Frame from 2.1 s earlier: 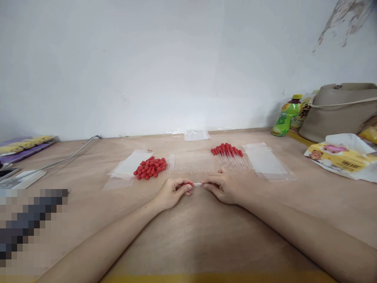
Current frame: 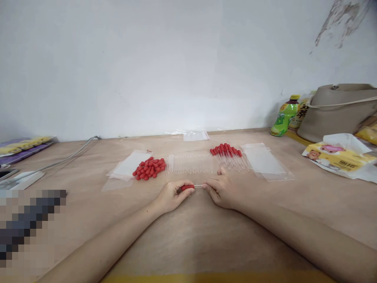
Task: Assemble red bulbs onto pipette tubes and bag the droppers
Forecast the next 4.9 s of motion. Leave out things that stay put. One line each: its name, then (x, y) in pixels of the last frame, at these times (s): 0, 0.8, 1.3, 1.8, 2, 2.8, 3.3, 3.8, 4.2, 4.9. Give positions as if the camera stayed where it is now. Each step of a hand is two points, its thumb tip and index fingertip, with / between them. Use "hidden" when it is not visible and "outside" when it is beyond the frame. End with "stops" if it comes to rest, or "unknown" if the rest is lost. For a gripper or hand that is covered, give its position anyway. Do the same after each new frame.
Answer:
red rubber bulb: (187, 187) (189, 185) (215, 148) (215, 149) (215, 149) hidden hidden hidden hidden hidden
clear pipette tube: (200, 186) (201, 186) (219, 157) hidden hidden hidden hidden hidden hidden hidden
red rubber bulb: hidden hidden hidden hidden hidden hidden (171, 155) (187, 179) stops
clear pipette tube: hidden hidden hidden hidden hidden (212, 166) (204, 173) (200, 179) stops
left hand: (193, 189)/(195, 190) (191, 189)/(192, 178) (189, 188)/(191, 183) (189, 187)/(191, 185) (190, 188)/(192, 186) (154, 157)/(152, 157) (167, 153)/(171, 150) (188, 182)/(190, 176) (191, 183)/(193, 182) (192, 184)/(193, 179)
right hand: (204, 184)/(208, 191) (207, 183)/(210, 192) (218, 152)/(221, 158) unknown

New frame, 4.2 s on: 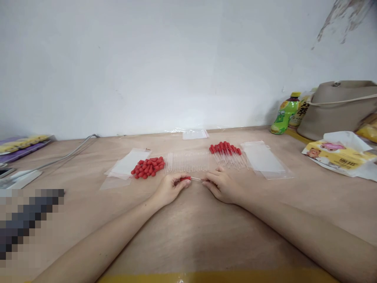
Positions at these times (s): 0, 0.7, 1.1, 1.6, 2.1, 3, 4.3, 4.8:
red rubber bulb: (186, 178) (186, 179) (187, 183) (187, 187) (190, 183) (212, 149) stops
clear pipette tube: (197, 179) (198, 178) (199, 182) (198, 186) (201, 183) (215, 157) stops
left hand: (190, 181)/(192, 181) (191, 182)/(192, 178) (192, 185)/(194, 183) (192, 189)/(195, 186) (191, 187)/(195, 178) (190, 186)/(196, 181) (162, 153)/(159, 154) (185, 182)/(189, 180)
right hand: (206, 182)/(205, 184) (206, 179)/(203, 180) (206, 179)/(206, 183) (202, 183)/(206, 190) (206, 180)/(210, 186) (215, 153)/(218, 158) (213, 172)/(215, 173) (211, 173)/(208, 172)

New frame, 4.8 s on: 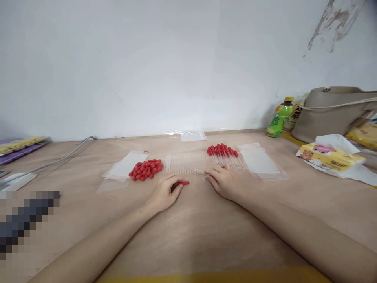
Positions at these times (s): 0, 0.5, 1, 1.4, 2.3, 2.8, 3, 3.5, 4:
red rubber bulb: (183, 183) (184, 179) (185, 180) (187, 183) (184, 183) (185, 184) (185, 184) (210, 148) (212, 149)
clear pipette tube: (201, 172) (196, 179) (196, 180) (196, 182) (197, 181) (197, 183) (195, 182) (216, 159) (217, 157)
left hand: (182, 184)/(187, 182) (188, 180)/(190, 179) (188, 183)/(191, 182) stops
right hand: (208, 175)/(205, 174) (206, 180)/(202, 181) (204, 181)/(200, 182) (204, 181)/(200, 182) (205, 179)/(201, 181) (202, 181)/(205, 187) (201, 181)/(205, 188) (216, 157)/(221, 166) (216, 154)/(221, 162)

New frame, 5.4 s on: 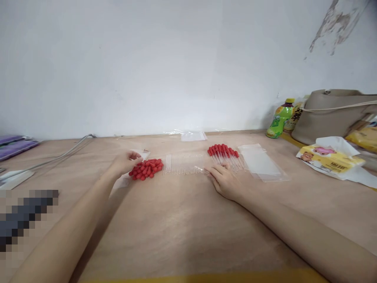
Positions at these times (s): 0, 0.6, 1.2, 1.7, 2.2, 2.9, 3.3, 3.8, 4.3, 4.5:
red rubber bulb: hidden (140, 160) (190, 182) (188, 179) (189, 179) (189, 183) (190, 184) (189, 187) (190, 188) (191, 184)
clear pipette tube: (201, 169) (202, 168) (200, 172) (199, 177) (198, 179) (201, 181) (200, 183) (200, 185) stops
left hand: (144, 158)/(141, 159) (140, 155)/(137, 158) (187, 185)/(192, 181) (192, 181)/(195, 180) (192, 180)/(193, 182) (193, 186)/(195, 182) (192, 187)/(195, 185) (194, 189)/(195, 187) (194, 191)/(197, 188) (193, 188)/(194, 179)
right hand: (212, 174)/(205, 171) (211, 174)/(205, 172) (211, 175)/(206, 174) (209, 177)/(205, 178) (206, 181)/(202, 181) (209, 180)/(207, 180) (209, 182)/(206, 185) (206, 185)/(206, 189) (202, 186)/(210, 194) (209, 186)/(213, 193)

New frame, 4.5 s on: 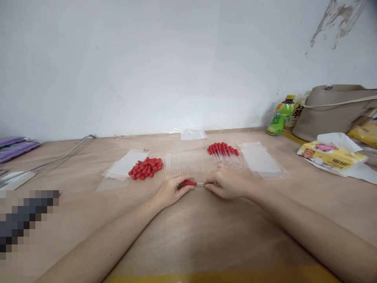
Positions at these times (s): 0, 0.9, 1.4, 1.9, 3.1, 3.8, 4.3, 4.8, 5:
red rubber bulb: (190, 183) (206, 151) stops
clear pipette tube: (201, 184) (210, 159) hidden hidden (211, 159) stops
red rubber bulb: hidden hidden hidden hidden (135, 153) (186, 175) (190, 183) stops
clear pipette tube: hidden hidden hidden (205, 159) (203, 170) (198, 174) (199, 182) stops
left hand: (192, 186)/(194, 178) (191, 184)/(192, 185) (191, 184)/(192, 185) (178, 169)/(177, 171) (143, 152)/(141, 153) (190, 178)/(192, 177) (192, 184)/(196, 186) (192, 183)/(195, 184) (192, 183)/(195, 183)
right hand: (209, 185)/(213, 191) (208, 156)/(214, 160) (205, 158)/(208, 163) (207, 160)/(208, 162) (212, 173)/(209, 173) (207, 177)/(206, 178) (207, 180)/(204, 183) (208, 180)/(204, 181) (206, 179)/(209, 186)

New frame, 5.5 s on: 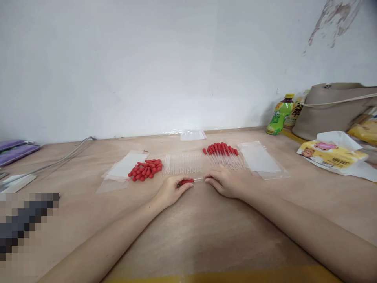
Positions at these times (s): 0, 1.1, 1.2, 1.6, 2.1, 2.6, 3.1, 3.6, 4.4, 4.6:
red rubber bulb: (187, 181) (187, 184) (186, 185) (190, 177) (209, 147) (206, 150) hidden hidden hidden hidden
clear pipette tube: (200, 179) (197, 183) (197, 185) (201, 178) (213, 155) (210, 157) hidden hidden hidden hidden
clear pipette tube: hidden hidden hidden hidden hidden hidden hidden (205, 160) (201, 169) (201, 169)
left hand: (193, 184)/(195, 182) (192, 187)/(194, 184) (192, 187)/(194, 184) (189, 184)/(189, 175) (189, 183)/(182, 188) (189, 185)/(183, 186) (189, 185)/(184, 187) (188, 179)/(184, 185) (149, 158)/(146, 162) (147, 156)/(144, 160)
right hand: (208, 179)/(207, 182) (200, 183)/(203, 192) (199, 183)/(202, 193) (207, 176)/(208, 184) (209, 152)/(214, 156) (206, 155)/(213, 157) (202, 160)/(204, 161) (207, 161)/(209, 161) (209, 172)/(206, 172) (209, 172)/(205, 172)

